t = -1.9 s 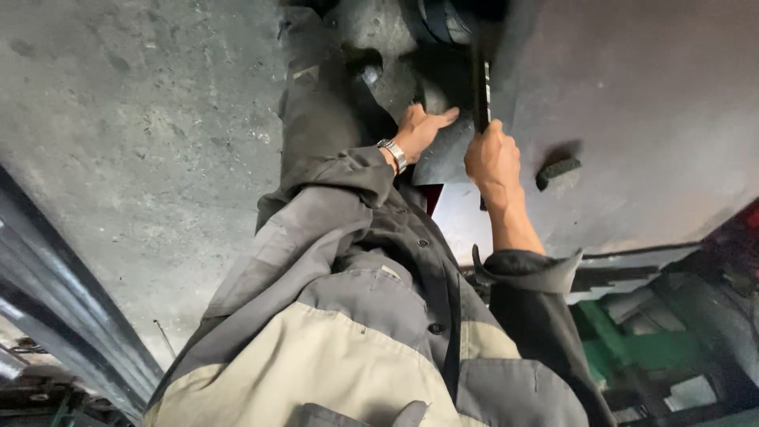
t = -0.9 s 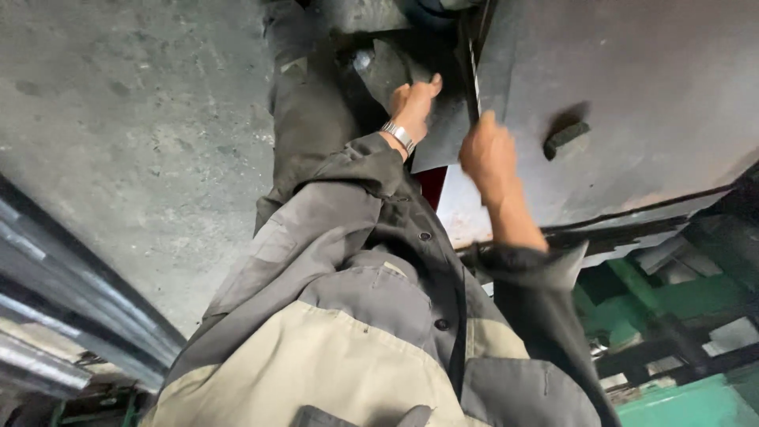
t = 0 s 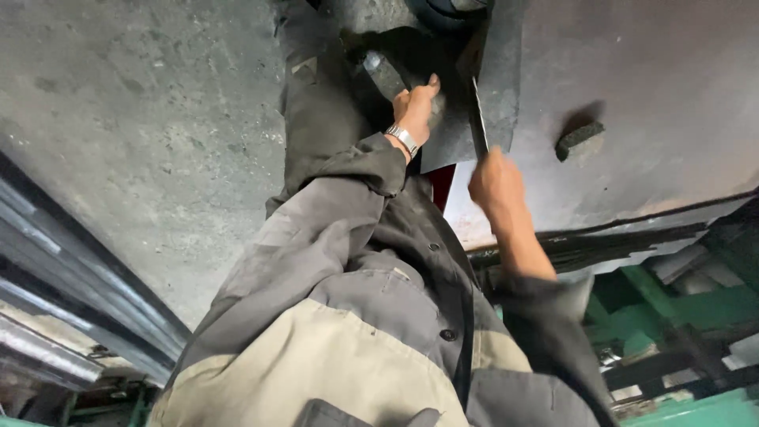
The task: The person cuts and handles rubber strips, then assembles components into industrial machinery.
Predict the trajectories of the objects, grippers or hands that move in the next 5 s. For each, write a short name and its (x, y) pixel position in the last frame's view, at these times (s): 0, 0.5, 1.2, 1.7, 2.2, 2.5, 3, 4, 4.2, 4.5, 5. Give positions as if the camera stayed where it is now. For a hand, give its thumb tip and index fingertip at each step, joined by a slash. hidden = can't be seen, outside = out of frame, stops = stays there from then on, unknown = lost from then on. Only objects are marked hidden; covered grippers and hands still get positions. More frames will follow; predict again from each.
cleaver with black handle: (478, 122) (468, 142) (454, 139) (454, 193) (449, 120) (490, 123) (592, 68) (576, 77) stops
short rubber strip with white smudge: (421, 65) (408, 56) (393, 90) (385, 99) (388, 75) (331, 21) outside outside outside (459, 133) (489, 168)
left hand: (433, 73)/(425, 92) (426, 74)/(418, 89) (411, 74)/(411, 85) (406, 78)/(400, 90) (371, 45)/(377, 55) (318, 23)/outside outside outside (497, 98)/(493, 71) (561, 302)/(569, 257) (681, 346)/(666, 337)
right hand: (481, 163)/(487, 163) (479, 190)/(485, 192) (463, 181)/(476, 182) (472, 220)/(475, 217) (465, 165)/(469, 162) (501, 166)/(512, 164) (540, 124)/(570, 115) (426, 110)/(457, 23) (454, 124)/(466, 69) (453, 169)/(446, 152) (589, 184)/(584, 165)

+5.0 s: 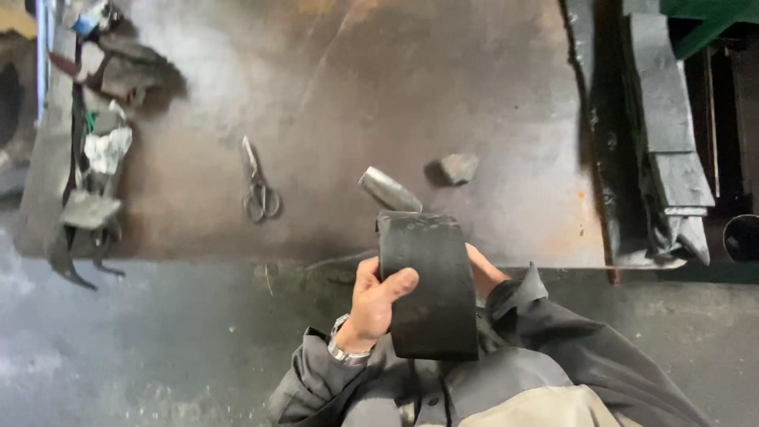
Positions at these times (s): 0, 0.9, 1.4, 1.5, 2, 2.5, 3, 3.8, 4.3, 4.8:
short rubber strip with white smudge: (427, 282) (505, 79) (511, 60) (514, 48) (516, 32) (528, 55) (528, 55) hidden hidden hidden
left hand: (410, 276)/(414, 275) (438, 116)/(451, 121) unknown
right hand: (418, 236)/(414, 233) (526, 114)/(523, 122) (516, 94)/(519, 93) (520, 77)/(521, 74) (526, 62)/(530, 62) (516, 143)/(521, 144) (413, 212)/(418, 197) (172, 358)/(168, 345) (78, 278)/(82, 265) (25, 273)/(38, 255)

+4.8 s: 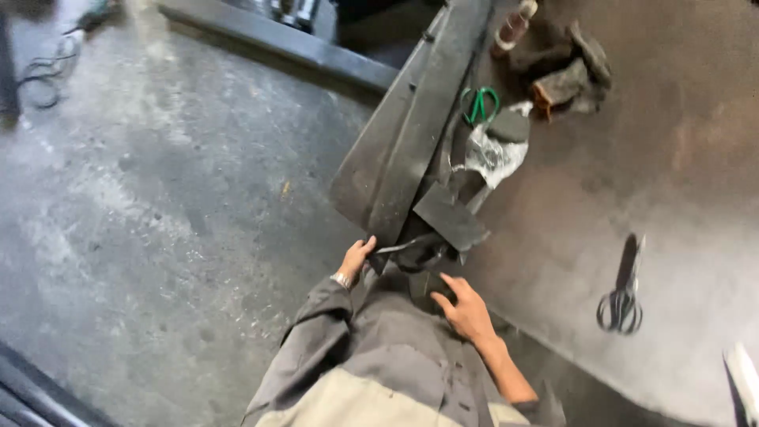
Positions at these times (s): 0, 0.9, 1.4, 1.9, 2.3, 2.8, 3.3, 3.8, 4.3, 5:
long tapered rubber strip: (433, 107) (410, 128) (436, 123) (417, 152) (416, 274) (469, 315) outside outside outside outside
left hand: (373, 232)/(370, 234) (337, 196)/(339, 200) (407, 239)/(406, 233) (401, 178)/(386, 129) (394, 210)/(418, 210) (435, 264)/(433, 239) outside outside outside outside
right hand: (434, 296)/(442, 275) (400, 266)/(405, 243) (437, 189)/(446, 154) (467, 249)/(466, 233) (521, 374)/(502, 355) outside outside outside outside outside

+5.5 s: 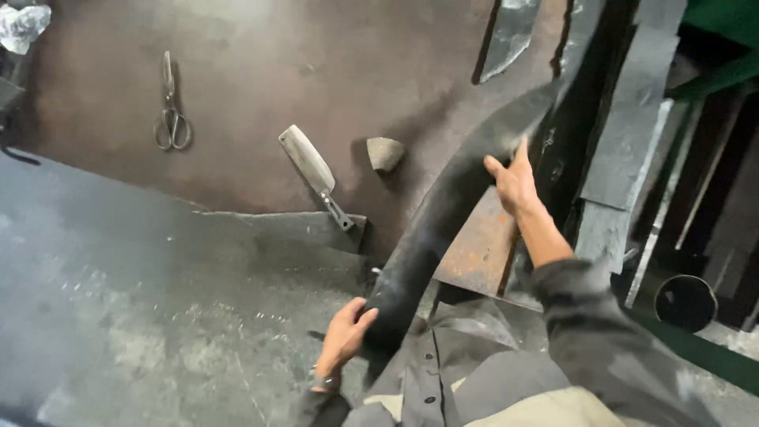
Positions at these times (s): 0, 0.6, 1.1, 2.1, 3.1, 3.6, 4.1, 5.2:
cleaver with black handle: (314, 173) (314, 173) (314, 173) (314, 173) (314, 173) (314, 173) hidden (410, 294)
long tapered rubber strip: (445, 213) (464, 164) (460, 194) (460, 202) (478, 182) (462, 184) (447, 208) (458, 194)
left hand: (377, 315)/(372, 315) (420, 278)/(416, 279) (421, 280)/(417, 283) (418, 289)/(414, 285) (418, 279)/(418, 277) (419, 276)/(419, 275) (421, 275)/(422, 278) (433, 277)/(428, 280)
right hand: (488, 161)/(514, 126) (484, 132)/(504, 110) (487, 134)/(512, 108) (482, 142)/(511, 125) (519, 129)/(513, 134) (360, 196)/(358, 156) unknown

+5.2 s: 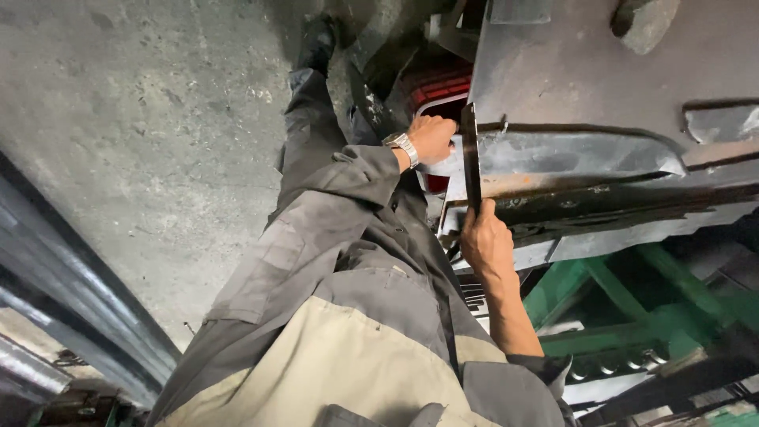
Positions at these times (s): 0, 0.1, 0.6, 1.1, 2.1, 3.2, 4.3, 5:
cleaver with black handle: (471, 160) (468, 160) (457, 119) (455, 135) (451, 188) (517, 131) outside hidden
long tapered rubber strip: (569, 152) (567, 151) (569, 156) (569, 152) (582, 165) (576, 159) stops
small rubber offcut: hidden hidden hidden hidden (472, 210) (250, 269) outside hidden
left hand: (453, 149)/(443, 141) (453, 149)/(441, 142) (449, 149)/(443, 146) (444, 147)/(445, 138) (437, 154)/(430, 138) (262, 136)/(249, 126) outside unknown
right hand: (469, 208)/(479, 210) (468, 207)/(478, 210) (461, 166)/(469, 166) (460, 184)/(467, 183) (458, 236)/(460, 234) (515, 144)/(544, 137) outside unknown

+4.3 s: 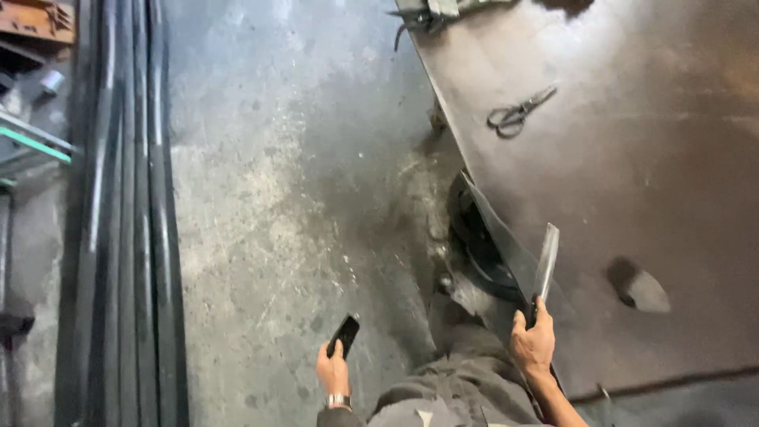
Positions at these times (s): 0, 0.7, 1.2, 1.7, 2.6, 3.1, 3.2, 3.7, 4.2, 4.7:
cleaver with black handle: (546, 270) (469, 123) (486, 67) (489, 73) stops
long tapered rubber strip: (676, 406) (676, 406) (676, 406) (676, 406) (676, 406) (676, 406) (676, 406) (676, 406) (757, 397) (681, 423)
small rubber offcut: (344, 334) (331, 151) outside outside outside hidden hidden hidden hidden hidden
left hand: (340, 340)/(335, 340) (299, 208)/(300, 215) outside outside (494, 183)/(496, 182) (609, 291)/(610, 279) (649, 301)/(648, 286) outside outside (753, 409)/(740, 413)
right hand: (520, 312)/(543, 297) (459, 135)/(474, 123) (456, 82)/(483, 72) (442, 179)/(451, 193) (406, 322)/(408, 336) (450, 387)/(452, 410) (486, 397)/(492, 423) (626, 420)/outside (635, 412)/outside (643, 412)/(674, 426)

